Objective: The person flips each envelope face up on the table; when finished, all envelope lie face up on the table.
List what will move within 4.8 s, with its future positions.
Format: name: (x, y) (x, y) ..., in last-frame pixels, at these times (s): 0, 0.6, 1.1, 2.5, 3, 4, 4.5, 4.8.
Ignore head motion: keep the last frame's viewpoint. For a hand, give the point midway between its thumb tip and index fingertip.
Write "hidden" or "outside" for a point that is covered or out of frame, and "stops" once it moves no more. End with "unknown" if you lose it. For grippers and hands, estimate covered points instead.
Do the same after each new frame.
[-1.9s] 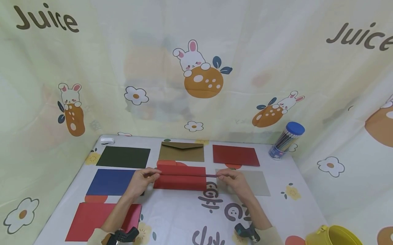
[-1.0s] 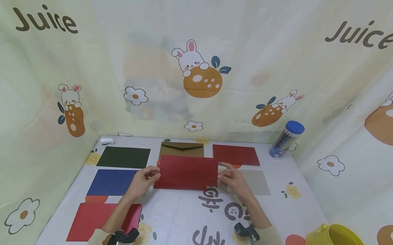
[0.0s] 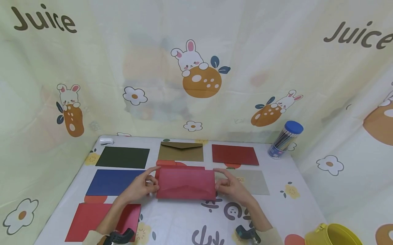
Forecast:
dark red envelope: (186, 184) (186, 197) (186, 206) (185, 211) stops
left hand: (168, 175) (168, 183) (168, 188) (166, 192) (178, 178) (218, 154) stops
right hand: (220, 176) (219, 184) (218, 190) (218, 193) (226, 177) (262, 157) stops

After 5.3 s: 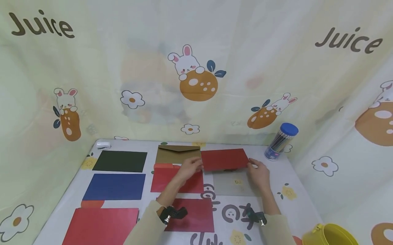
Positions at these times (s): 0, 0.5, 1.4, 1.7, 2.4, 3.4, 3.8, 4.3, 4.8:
dark red envelope: (225, 159) (205, 172) (185, 173) (184, 170) (184, 169) (188, 171) (192, 171) (213, 163) (229, 156)
left hand: (207, 158) (183, 171) (164, 173) (163, 171) (163, 169) (168, 173) (173, 173) (194, 164) (210, 159)
right hand: (254, 159) (236, 167) (218, 171) (217, 169) (219, 166) (222, 167) (225, 167) (243, 162) (257, 157)

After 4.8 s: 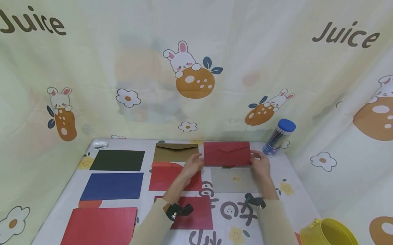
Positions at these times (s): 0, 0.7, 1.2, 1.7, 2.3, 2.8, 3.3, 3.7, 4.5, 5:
bright red envelope: (99, 226) (99, 226) (99, 226) (99, 226) (99, 226) (99, 226) (99, 226) (100, 223) (106, 208) (109, 205)
left hand: (208, 157) (209, 158) (208, 159) (187, 154) (135, 171) (96, 196) (95, 201) (95, 200) (94, 192) (97, 187)
right hand: (256, 154) (256, 158) (254, 156) (222, 157) (177, 180) (152, 201) (146, 208) (144, 202) (153, 185) (153, 182)

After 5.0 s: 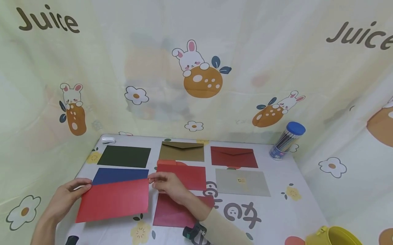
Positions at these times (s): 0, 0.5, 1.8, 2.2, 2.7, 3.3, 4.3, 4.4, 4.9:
bright red envelope: (115, 200) (118, 201) (121, 174) (121, 181) (116, 193) (108, 213) (106, 219) stops
left hand: (104, 182) (106, 182) (102, 178) (102, 176) (99, 186) (98, 193) unknown
right hand: (158, 180) (158, 179) (163, 176) (160, 175) (152, 186) (148, 198) (149, 192) (151, 185) (154, 175)

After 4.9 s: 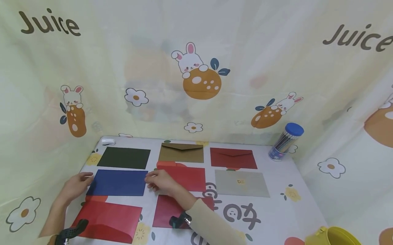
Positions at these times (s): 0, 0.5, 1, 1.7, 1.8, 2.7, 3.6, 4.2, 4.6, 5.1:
blue envelope: (117, 182) (118, 182) (141, 170) (188, 167) (190, 167) (195, 168) (182, 168) (147, 177) (127, 183) (121, 185)
left hand: (103, 174) (102, 173) (124, 163) (170, 163) (172, 163) (176, 166) (165, 162) (133, 169) (112, 175) (103, 178)
right hand: (154, 177) (156, 173) (178, 161) (222, 160) (224, 160) (229, 164) (216, 163) (182, 169) (164, 172) (158, 177)

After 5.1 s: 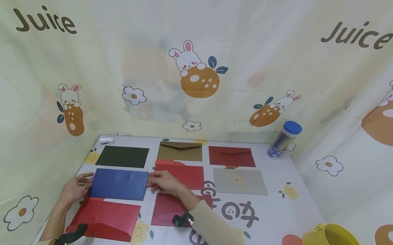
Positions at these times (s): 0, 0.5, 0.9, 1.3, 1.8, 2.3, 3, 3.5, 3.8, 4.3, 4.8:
dark green envelope: (122, 157) (122, 157) (122, 157) (122, 157) (124, 158) (124, 159) (124, 159) (143, 153) (167, 161) (189, 170) (191, 170)
left hand: (101, 177) (100, 179) (101, 166) (99, 155) (101, 155) (102, 155) (106, 156) (123, 156) (148, 163) (170, 169) (171, 168)
right hand: (156, 176) (155, 177) (158, 167) (158, 156) (159, 157) (158, 158) (160, 155) (178, 155) (200, 161) (222, 170) (224, 170)

